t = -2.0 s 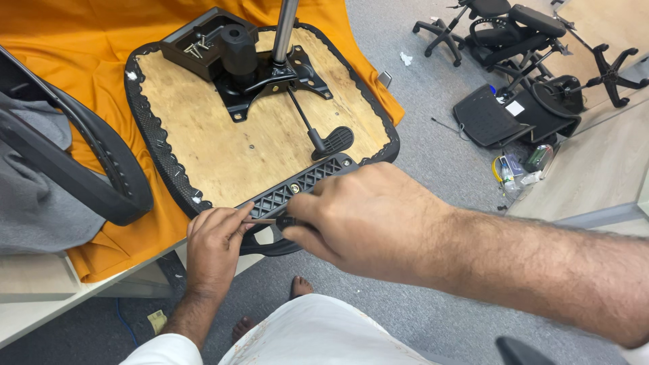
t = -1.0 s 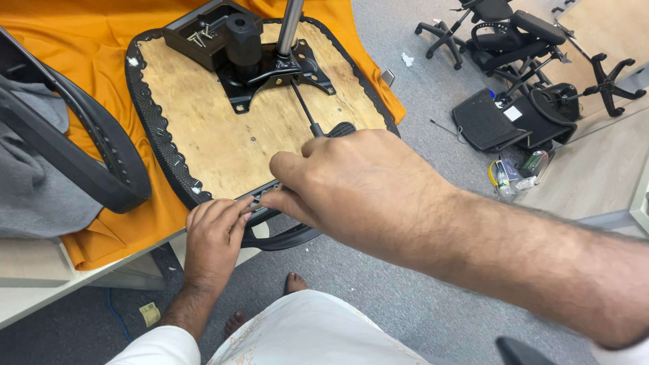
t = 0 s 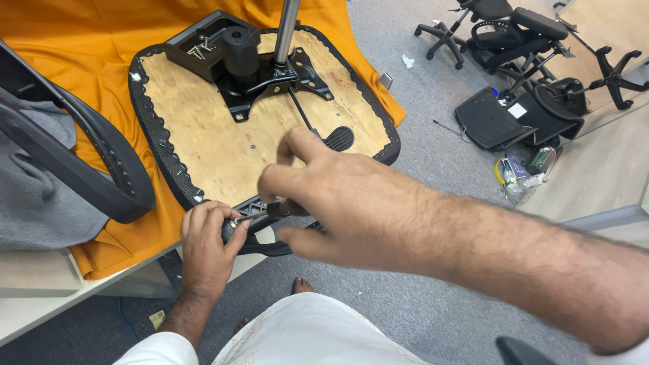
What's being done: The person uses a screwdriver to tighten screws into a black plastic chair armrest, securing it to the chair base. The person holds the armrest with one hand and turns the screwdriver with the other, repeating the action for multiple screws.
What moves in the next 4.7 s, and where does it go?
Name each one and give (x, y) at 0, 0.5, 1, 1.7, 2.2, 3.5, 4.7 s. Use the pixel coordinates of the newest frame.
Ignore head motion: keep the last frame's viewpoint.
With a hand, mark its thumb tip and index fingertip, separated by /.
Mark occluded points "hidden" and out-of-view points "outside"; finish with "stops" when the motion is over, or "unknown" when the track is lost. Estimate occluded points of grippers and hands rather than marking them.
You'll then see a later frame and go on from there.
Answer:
black-handled screwdriver: (279, 210) (275, 216) (261, 218) (271, 211) hidden (259, 219) (262, 216)
right hand: (291, 227)/(266, 198) (272, 238)/(247, 199) (288, 220)/(309, 208) (274, 231)/(289, 203) (281, 244)/(249, 214) (284, 216)/(287, 182) (281, 221)/(293, 190)

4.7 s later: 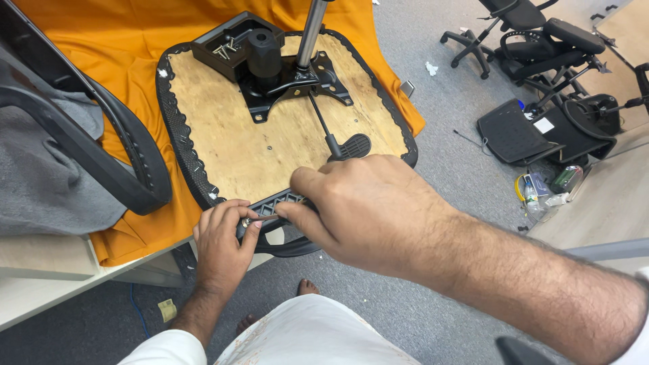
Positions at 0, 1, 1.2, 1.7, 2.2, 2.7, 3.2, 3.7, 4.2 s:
black-handled screwdriver: (272, 216) (299, 218) hidden hidden hidden (308, 206) (320, 201) hidden hidden
right hand: (290, 222)/(303, 192) (293, 232)/(279, 197) (316, 238)/(314, 209) (319, 215)/(289, 197) (292, 208)/(292, 176) (307, 221)/(293, 190) (320, 219)/(298, 183) (316, 222)/(296, 199) (324, 229)/(289, 212)

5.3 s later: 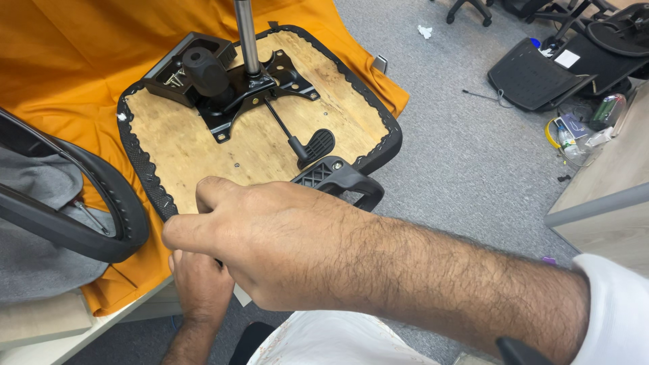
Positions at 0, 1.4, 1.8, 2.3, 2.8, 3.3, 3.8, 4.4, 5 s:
right hand: (238, 258)/(190, 250) (210, 259)/(164, 245) (220, 244)/(202, 215) (208, 252)/(163, 231) (220, 238)/(187, 214) (210, 240)/(142, 220) (210, 268)/(151, 252) (197, 254)/(140, 228) (206, 246)/(170, 211)

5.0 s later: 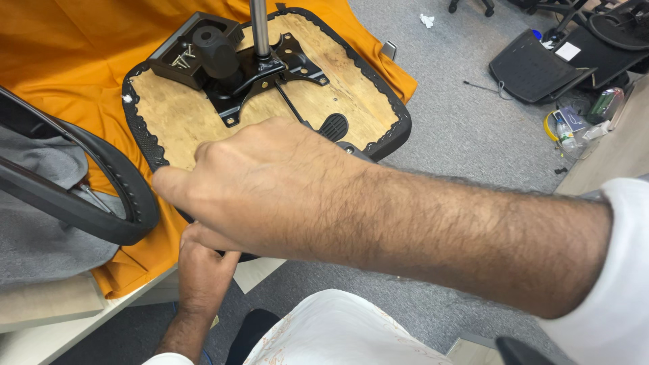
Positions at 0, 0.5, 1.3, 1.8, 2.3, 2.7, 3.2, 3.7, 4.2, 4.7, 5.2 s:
left hand: (244, 236)/(235, 233) (245, 236)/(234, 227) (240, 235)/(226, 221) (232, 231)/(219, 218) (235, 237)/(221, 223) (236, 238)/(226, 232) (236, 234)/(219, 216) (240, 239)/(227, 232) (237, 237)/(227, 231) (238, 236)/(225, 214) (239, 233)/(235, 228)
right hand: (223, 224)/(186, 186) (232, 219)/(210, 193) (222, 257)/(154, 231) (200, 286)/(136, 250) (217, 227)/(194, 196) (221, 223)/(172, 196) (220, 240)/(158, 209) (227, 219)/(179, 192) (219, 227)/(155, 203) (225, 246)/(183, 224) (268, 191)/(227, 168)

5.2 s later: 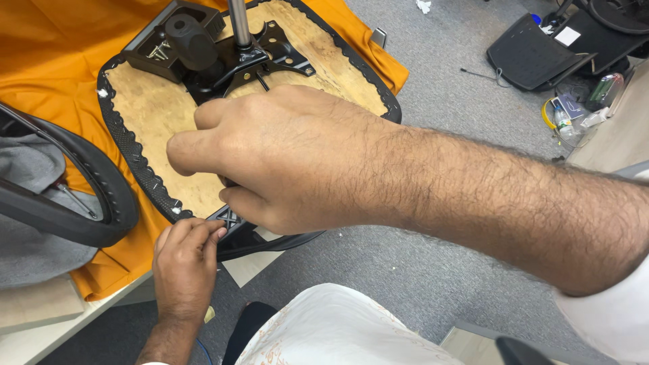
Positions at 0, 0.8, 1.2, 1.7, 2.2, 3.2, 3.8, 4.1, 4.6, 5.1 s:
black-handled screwdriver: (227, 184) (247, 180) (253, 172) (243, 182) (232, 165) (224, 173) (200, 220) (198, 216) (194, 208) (189, 199)
left hand: (223, 232)/(219, 227) (223, 225)/(201, 212) (230, 233)/(234, 215) (243, 218)/(239, 224) (225, 228)/(224, 222) (219, 237)/(219, 224) (222, 232)/(215, 223) stops
right hand: (242, 191)/(195, 167) (256, 191)/(223, 172) (252, 193)/(222, 155) (226, 203)/(206, 169) (216, 178)/(205, 146) (206, 179)/(209, 148) (218, 226)/(143, 191) (198, 234)/(138, 194) (185, 225)/(121, 179) (183, 223)/(127, 182)

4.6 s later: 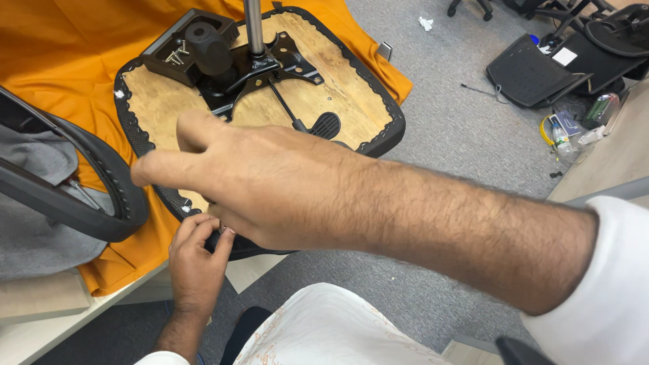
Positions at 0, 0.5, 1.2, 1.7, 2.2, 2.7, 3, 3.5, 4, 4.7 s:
black-handled screwdriver: (214, 202) (210, 194) (201, 190) (194, 188) (197, 188) (187, 193) (186, 199) (200, 199) (212, 187) hidden
left hand: (232, 230)/(221, 222) (233, 233)/(223, 225) (228, 230)/(222, 237) (236, 234)/(227, 230) (235, 233)/(228, 228) (233, 232)/(228, 226) (234, 231)/(229, 230) (234, 231)/(231, 228) (235, 231)/(232, 227) (236, 231)/(226, 221)
right hand: (205, 218)/(152, 172) (204, 216)/(156, 175) (192, 212)/(126, 164) (174, 212)/(126, 160) (180, 209)/(124, 156) (190, 199)/(124, 170) (182, 221)/(113, 174) (199, 220)/(131, 169) (209, 206)/(170, 177) (193, 236)/(190, 202)

